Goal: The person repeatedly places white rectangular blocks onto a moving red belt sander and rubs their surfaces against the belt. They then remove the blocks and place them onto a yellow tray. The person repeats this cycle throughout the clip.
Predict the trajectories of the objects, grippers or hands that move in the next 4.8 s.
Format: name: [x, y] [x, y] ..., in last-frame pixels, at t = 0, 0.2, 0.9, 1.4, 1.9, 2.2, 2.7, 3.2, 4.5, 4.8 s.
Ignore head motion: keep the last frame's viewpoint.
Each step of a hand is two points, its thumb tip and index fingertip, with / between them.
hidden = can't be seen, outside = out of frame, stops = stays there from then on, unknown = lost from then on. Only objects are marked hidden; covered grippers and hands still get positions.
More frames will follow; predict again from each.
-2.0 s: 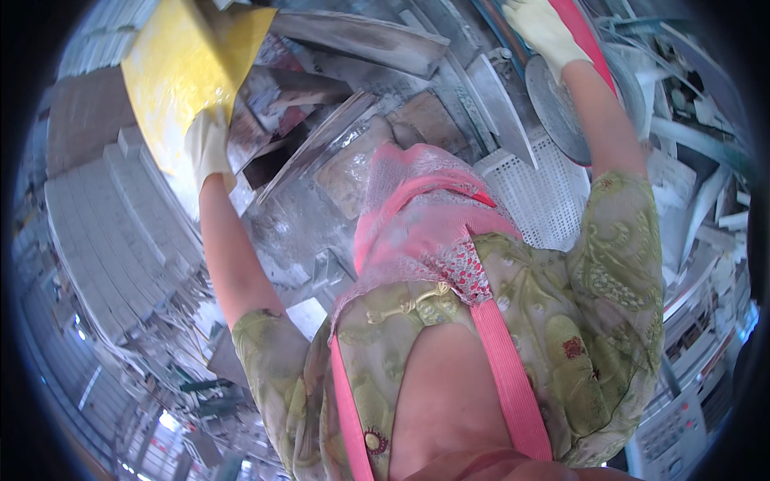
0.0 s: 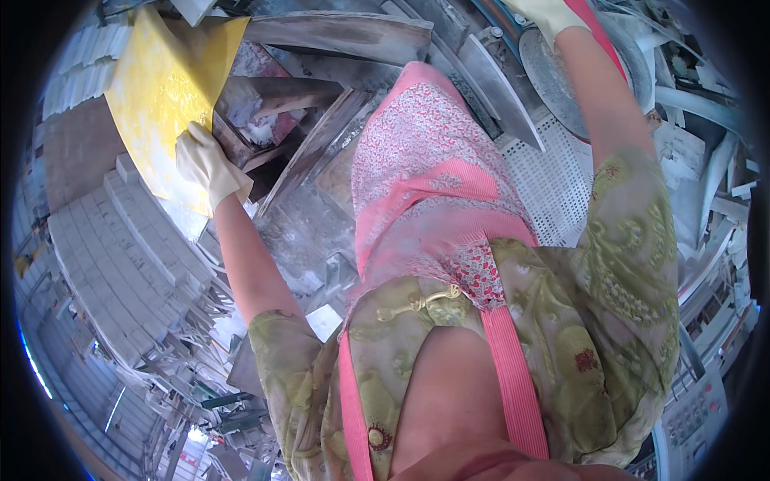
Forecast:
left hand: [194, 124]/[196, 137] [194, 125]/[195, 134] [201, 136]/[185, 141] [211, 132]/[192, 131] [222, 186]/[219, 183] [231, 225]/[227, 222] [187, 194]/[183, 190] [219, 101]/[205, 106] [221, 108]/[208, 111] [221, 108]/[208, 111]
right hand: outside outside outside outside outside outside [632, 70]/[641, 55] [541, 128]/[548, 123] [530, 132]/[528, 130] [528, 130]/[528, 128]

